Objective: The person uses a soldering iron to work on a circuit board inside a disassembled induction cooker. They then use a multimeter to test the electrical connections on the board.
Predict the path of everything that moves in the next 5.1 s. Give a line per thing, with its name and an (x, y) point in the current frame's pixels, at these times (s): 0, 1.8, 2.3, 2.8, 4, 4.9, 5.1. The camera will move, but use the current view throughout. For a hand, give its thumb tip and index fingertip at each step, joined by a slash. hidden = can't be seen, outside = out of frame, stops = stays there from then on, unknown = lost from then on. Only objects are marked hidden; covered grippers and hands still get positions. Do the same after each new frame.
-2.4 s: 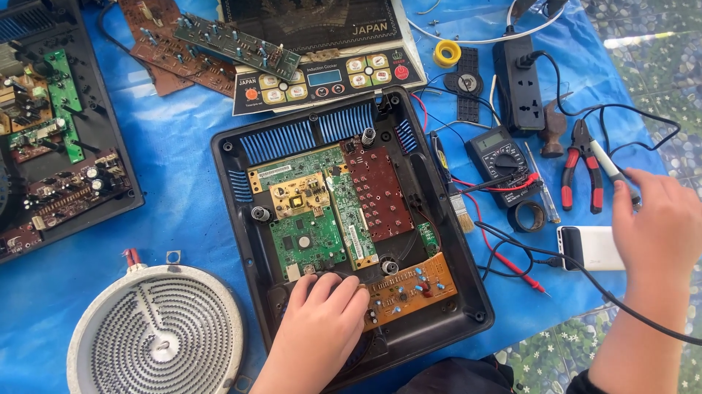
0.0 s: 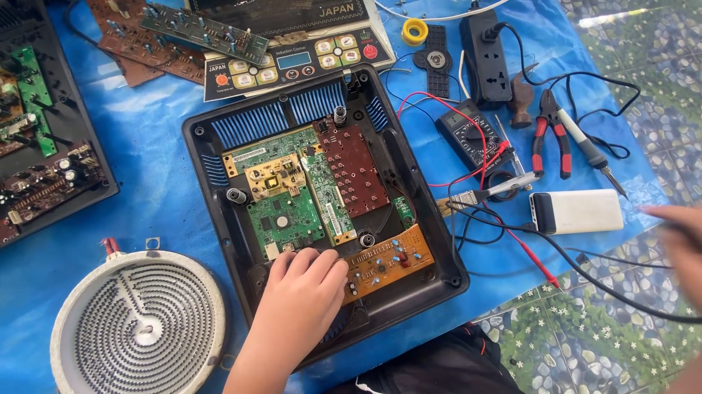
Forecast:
red and black multimeter test leads: (518, 243) (518, 243) (518, 243) (515, 243) (537, 279) (541, 291) (539, 290)

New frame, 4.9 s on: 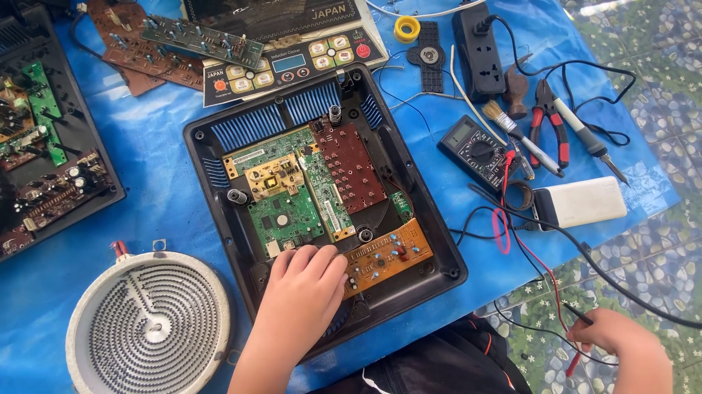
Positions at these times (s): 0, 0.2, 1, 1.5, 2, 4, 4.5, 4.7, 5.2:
red and black multimeter test leads: (551, 282) (549, 282) (547, 292) (552, 294) (554, 293) hidden hidden hidden (531, 268)
thick black cable: (620, 288) (620, 288) (620, 288) (620, 288) (620, 288) (596, 254) (595, 260) (588, 242) (568, 256)
left hand: (339, 282)/(340, 265) (339, 281)/(341, 264) (340, 282)/(344, 265) (364, 284)/(372, 266) (496, 258)/(509, 239) (496, 207)/(496, 201) (496, 199)/(501, 200) (505, 192)/(500, 189) (482, 166)/(497, 161)
right hand: (568, 335)/(577, 343) (559, 338)/(561, 342) (545, 366)/(544, 371) (557, 363)/(560, 372) (557, 356)/(569, 371) unknown

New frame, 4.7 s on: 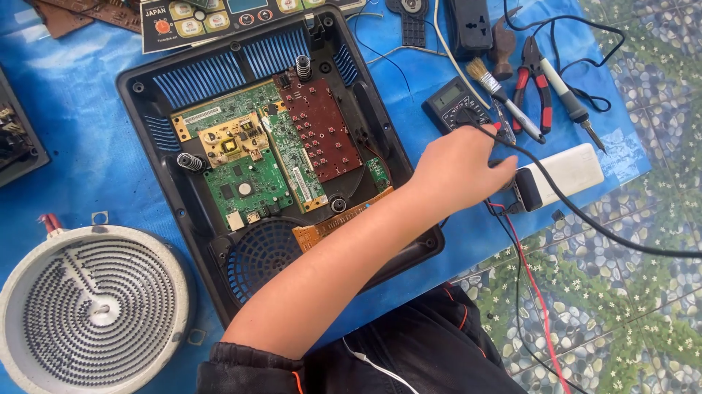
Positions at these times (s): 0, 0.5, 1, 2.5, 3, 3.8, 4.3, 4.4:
black digital multimeter: (461, 114) (461, 114) (461, 114) (461, 114) (461, 114) (441, 138) (447, 150) (447, 150)
red and black multimeter test leads: hidden (544, 263) (544, 263) (514, 204) (495, 177) (423, 175) (417, 215) (423, 216)
white power bank with black end: (558, 176) (558, 176) (558, 176) (501, 285) (524, 290) (621, 314) (667, 234) (664, 207)
thick black cable: (587, 219) (567, 237) (458, 312) outside stops
left hand: (496, 160)/(491, 157) (476, 131)/(492, 127) outside (509, 261)/(535, 247) (527, 208)/(524, 202) (358, 119)/(368, 97) (418, 274)/(434, 268) (420, 275)/(434, 270)

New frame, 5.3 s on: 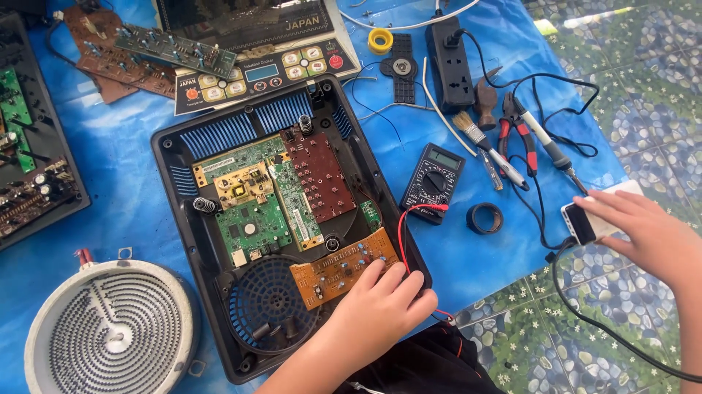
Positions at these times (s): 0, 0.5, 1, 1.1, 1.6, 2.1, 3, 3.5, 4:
soldering iron with white and grey handle: (553, 151) (553, 151) (554, 141) (551, 125) (541, 120) (528, 128) stops
black digital multimeter: (433, 183) (433, 183) (433, 183) (433, 183) (433, 183) (433, 183) (427, 202) stops
red and black multimeter test leads: (403, 246) (402, 246) (406, 246) (407, 249) (409, 249) (422, 255) (438, 281) (430, 260) (430, 259)
left hand: (416, 304)/(420, 295) (415, 303)/(422, 295) (420, 304)/(426, 295) (420, 308)/(427, 297) (424, 309)/(426, 299) (451, 309)/(442, 311) (470, 342)/(464, 341) (459, 333)/(467, 328) (454, 330)/(460, 327)
right hand: (604, 245)/(579, 197) (603, 245)/(584, 205) (559, 155)/(560, 139) (558, 142)/(558, 127) (564, 126)/(567, 115) (628, 379)/(612, 375) (437, 209)/(437, 191) (428, 205)/(437, 204) (432, 206)/(439, 210)

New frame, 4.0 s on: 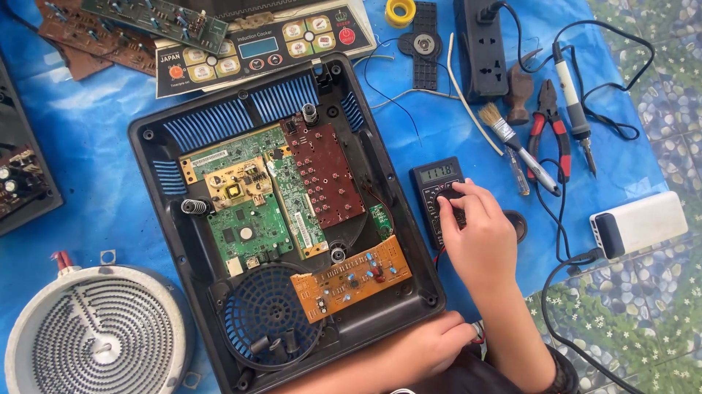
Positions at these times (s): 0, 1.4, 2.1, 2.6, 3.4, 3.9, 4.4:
black digital multimeter: (444, 199) (430, 207) (430, 205) (425, 197) stops
red and black multimeter test leads: (439, 259) (411, 233) stops
left hand: (460, 339)/(467, 336) (480, 290)/(429, 245) (462, 279)/(428, 234) stops
right hand: (447, 203)/(455, 209) (451, 228)/(434, 211) (442, 224)/(430, 214) (438, 220)/(430, 214) (434, 216)/(431, 213) (435, 220)/(429, 212) (448, 224)/(426, 211)

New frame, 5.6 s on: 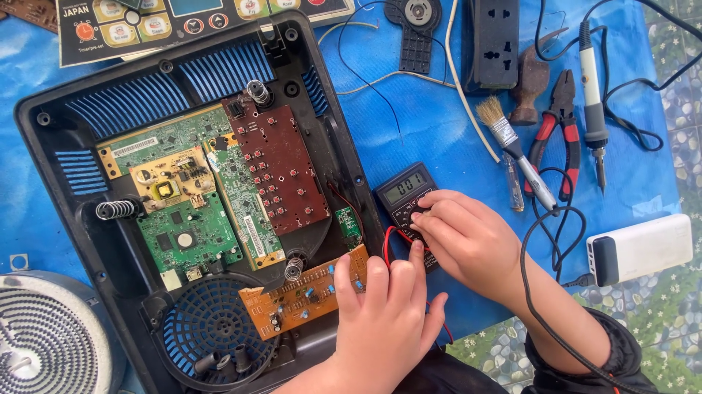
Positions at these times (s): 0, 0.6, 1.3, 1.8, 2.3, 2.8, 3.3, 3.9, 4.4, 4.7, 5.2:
black digital multimeter: (414, 210) (411, 212) (411, 216) (415, 225) (421, 224) (423, 219) (424, 211) (425, 209) (421, 229) stops
red and black multimeter test leads: (387, 242) (386, 243) (387, 244) (393, 275) (421, 313) (388, 238) (388, 235) (389, 233) (385, 256) (425, 342) (440, 333)
left hand: (439, 294)/(415, 241) (437, 294)/(411, 242) (437, 298)/(412, 244) (437, 321)/(425, 303) (434, 372)/(431, 375) (446, 307)/(413, 252) (442, 301)/(413, 249) (440, 299)/(412, 247) (432, 314)/(424, 286) (433, 320)/(430, 323) (454, 321)/(421, 318)
right hand: (424, 232)/(415, 219) (419, 230)/(414, 221) (423, 234)/(419, 217) (427, 274)/(424, 251) (423, 269)/(423, 239) (427, 218)/(425, 208) (428, 217)/(423, 205) (427, 217)/(425, 205) (462, 289)/(465, 281) (417, 330)/(431, 318) (443, 331)/(447, 331)

